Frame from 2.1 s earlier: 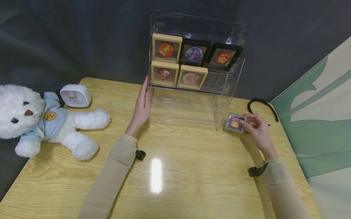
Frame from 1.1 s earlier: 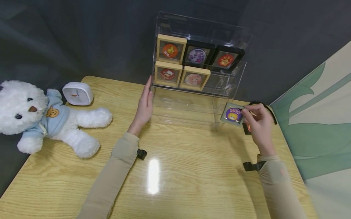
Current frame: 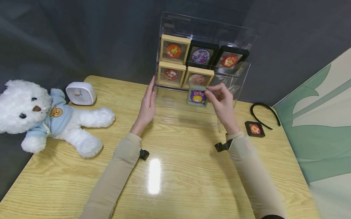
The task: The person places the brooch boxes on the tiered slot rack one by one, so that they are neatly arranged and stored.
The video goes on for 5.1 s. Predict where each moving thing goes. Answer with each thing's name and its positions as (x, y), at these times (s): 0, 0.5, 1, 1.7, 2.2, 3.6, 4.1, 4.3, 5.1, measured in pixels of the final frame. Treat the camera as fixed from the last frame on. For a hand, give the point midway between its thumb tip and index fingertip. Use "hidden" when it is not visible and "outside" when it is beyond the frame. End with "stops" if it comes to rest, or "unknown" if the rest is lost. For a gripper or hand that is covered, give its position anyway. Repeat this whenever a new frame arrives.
gray-green box with purple brooch: (197, 97) (180, 94) (170, 95) (166, 98) stops
right hand: (211, 90) (191, 89) (180, 92) (175, 97) (176, 95) (225, 109) (243, 112) (251, 113) (267, 120)

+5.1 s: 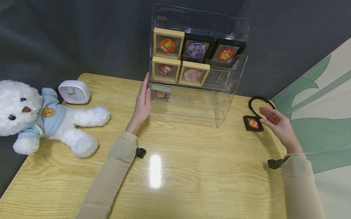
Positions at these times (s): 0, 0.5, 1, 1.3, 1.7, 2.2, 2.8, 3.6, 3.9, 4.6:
black box with red and yellow brooch: (253, 123) (253, 123) (252, 123) (253, 124) (253, 124) (251, 126) (249, 128) (239, 120) (232, 118) (210, 111)
right hand: (265, 114) (264, 120) (262, 121) (262, 122) (262, 122) (260, 124) (258, 126) (252, 117) (245, 114) (227, 108)

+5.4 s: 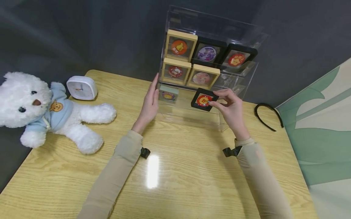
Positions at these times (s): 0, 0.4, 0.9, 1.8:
black box with red and yellow brooch: (204, 100) (197, 95) (192, 96) (189, 99)
right hand: (216, 99) (208, 94) (201, 95) (198, 98)

